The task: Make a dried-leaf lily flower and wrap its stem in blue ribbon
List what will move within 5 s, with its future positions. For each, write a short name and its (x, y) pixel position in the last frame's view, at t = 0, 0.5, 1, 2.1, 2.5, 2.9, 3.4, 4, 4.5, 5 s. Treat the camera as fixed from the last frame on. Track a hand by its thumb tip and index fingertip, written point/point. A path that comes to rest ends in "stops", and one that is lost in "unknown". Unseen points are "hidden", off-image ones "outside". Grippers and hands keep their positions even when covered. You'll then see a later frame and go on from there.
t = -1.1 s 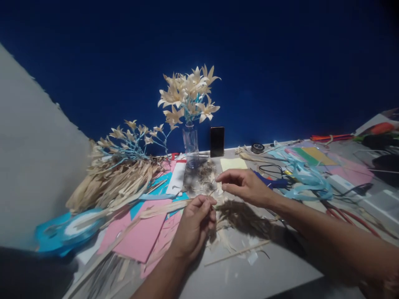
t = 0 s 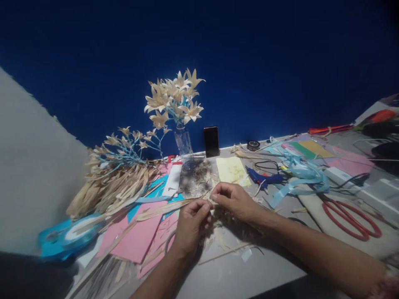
blue hot glue gun: (262, 179) (262, 179) (262, 179) (262, 179) (262, 179) (262, 179) (260, 175) (264, 175) (260, 177) (268, 172)
small dried-leaf flower on thin stem: (209, 197) (205, 197) (202, 194) (234, 194) (239, 202) (234, 191) (234, 186) (232, 184) (226, 180) (221, 179)
pale dried-leaf petal: hidden hidden hidden (243, 197) (243, 199) (237, 193) (237, 188) (235, 187) (229, 182) (225, 183)
left hand: (212, 202)/(211, 210) (211, 203)/(206, 209) (206, 200)/(203, 205) (238, 198)/(236, 201) (240, 202)/(239, 203) (237, 195)/(232, 195) (241, 185)/(229, 186) (238, 184)/(226, 186) (231, 178)/(223, 180) (225, 182)/(219, 183)
right hand: (212, 196)/(213, 199) (242, 164)/(238, 165) (227, 163)/(227, 160) (244, 205)/(235, 192) (242, 208)/(234, 193) (231, 202)/(227, 190) (270, 178)/(265, 178) (271, 178)/(268, 182) (269, 178)/(262, 177) (270, 179)/(259, 170)

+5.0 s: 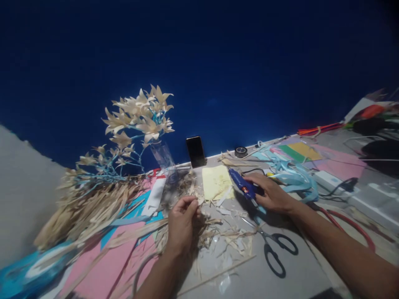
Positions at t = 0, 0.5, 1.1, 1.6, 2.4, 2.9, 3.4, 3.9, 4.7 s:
blue hot glue gun: (244, 186) (235, 222) (235, 222) (239, 195) (249, 195) stops
small dried-leaf flower on thin stem: (196, 198) (200, 202) (201, 202) (199, 202) (201, 207) (204, 207) (208, 210) stops
pale dried-leaf petal: (200, 201) (203, 206) (204, 206) (203, 205) (207, 202) (209, 200) (210, 210) (208, 211) (204, 216)
left hand: (199, 200)/(195, 201) (200, 202)/(197, 204) (202, 203)/(198, 204) (201, 203)/(196, 205) (204, 207)/(201, 209) (203, 208)/(202, 211) (210, 211)/(209, 213) (209, 210)/(209, 214) (204, 212)/(206, 214)
right hand: (251, 192)/(240, 182) (243, 224)/(231, 222) (242, 222)/(234, 223) (248, 198)/(240, 192) (206, 211)/(207, 211) (210, 194)/(213, 199) (206, 200)/(210, 204) (208, 201)/(210, 207) (213, 201)/(216, 208)

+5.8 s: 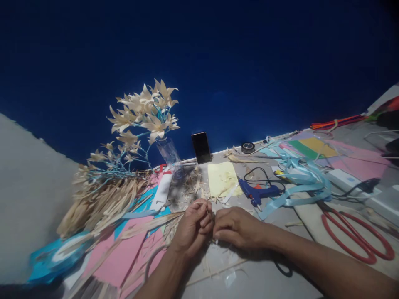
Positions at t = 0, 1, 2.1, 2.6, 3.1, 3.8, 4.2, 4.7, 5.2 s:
blue hot glue gun: (254, 192) (254, 192) (254, 192) (248, 191) (251, 185) (243, 219) (244, 219) stops
small dried-leaf flower on thin stem: (209, 202) (180, 210) (209, 215) (208, 198) (201, 194) (202, 197) stops
pale dried-leaf petal: hidden hidden (211, 217) (214, 198) (205, 194) (209, 198) stops
left hand: (209, 206)/(206, 209) (177, 212)/(176, 217) (213, 224)/(209, 226) (214, 201)/(207, 200) (204, 196)/(199, 195) (209, 199)/(204, 199) stops
right hand: (215, 236)/(217, 248) (197, 170)/(197, 169) (213, 212)/(223, 216) (258, 194)/(251, 189) (258, 193)/(245, 185) (254, 225)/(238, 222) stops

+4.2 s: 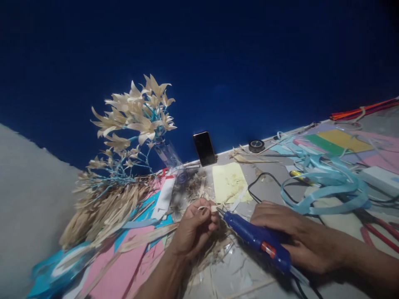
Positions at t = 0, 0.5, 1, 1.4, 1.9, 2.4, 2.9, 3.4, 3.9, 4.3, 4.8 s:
blue hot glue gun: (257, 238) (257, 236) (260, 236) (260, 236) (259, 240) (260, 241) (261, 240) (261, 240) (269, 185) (261, 200) (280, 202)
small dried-leaf flower on thin stem: (204, 208) (203, 207) (204, 208) (203, 208) (204, 208) (204, 209) (205, 209) (204, 210) (204, 209) (206, 208) (215, 214)
pale dried-leaf petal: (214, 208) (213, 207) (213, 208) (213, 208) (214, 208) (214, 209) (214, 210) (214, 210) (214, 211) (214, 208) (219, 216)
left hand: (212, 210)/(208, 210) (211, 209)/(207, 210) (212, 211)/(207, 211) (212, 211)/(207, 211) (213, 211)/(208, 211) (214, 211)/(208, 211) (213, 212)/(208, 213) (213, 212)/(208, 213) (211, 213)/(206, 214) (214, 212)/(207, 212) (218, 216)/(216, 220)
right hand: (270, 245)/(252, 242) (269, 242)/(252, 239) (270, 243)/(252, 238) (268, 241)/(252, 237) (268, 244)/(253, 242) (267, 244)/(255, 244) (269, 243)/(257, 243) (271, 243)/(257, 244) (283, 188)/(274, 183) (280, 200)/(257, 190) (222, 216)/(228, 219)

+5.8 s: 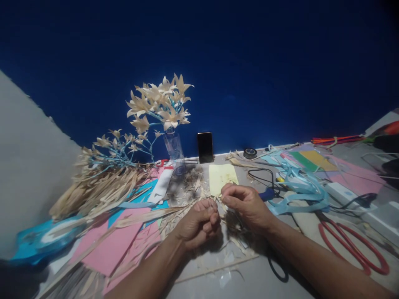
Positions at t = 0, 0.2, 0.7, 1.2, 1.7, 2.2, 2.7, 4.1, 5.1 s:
small dried-leaf flower on thin stem: (214, 200) (217, 201) (218, 202) (219, 202) (219, 202) (219, 204) (219, 204) (220, 207) (225, 217)
left hand: (217, 208)/(214, 212) (220, 210)/(216, 215) (220, 208)/(216, 215) (223, 204)/(220, 213) (223, 204)/(220, 212) (223, 205)/(222, 215) (223, 205)/(223, 216) (217, 206)/(224, 209) (224, 214)/(227, 219)
right hand: (222, 198)/(224, 203) (222, 201)/(222, 207) (222, 199)/(224, 203) (223, 195)/(222, 200) (224, 195)/(224, 201) (224, 196)/(223, 202) (224, 197)/(224, 203) (224, 203)/(223, 204) (226, 212)/(229, 214)

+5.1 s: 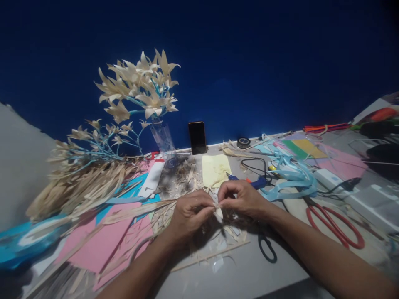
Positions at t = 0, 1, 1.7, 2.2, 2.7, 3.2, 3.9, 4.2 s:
small dried-leaf flower on thin stem: (217, 208) (211, 200) (213, 199) (211, 200) (212, 201) (215, 202) (216, 200) (215, 198)
left hand: (215, 206)/(219, 210) (211, 199)/(212, 203) (213, 200)/(207, 193) (210, 200)/(210, 201) (209, 199)/(212, 202) (214, 204)/(218, 211) (215, 203)/(215, 205) (216, 201)/(214, 205)
right hand: (218, 204)/(221, 205) (212, 205)/(214, 202) (212, 200)/(212, 200) (213, 200)/(213, 201) (217, 200)/(217, 209) (219, 204)/(221, 209) (220, 203)/(226, 206) (220, 204)/(222, 205)

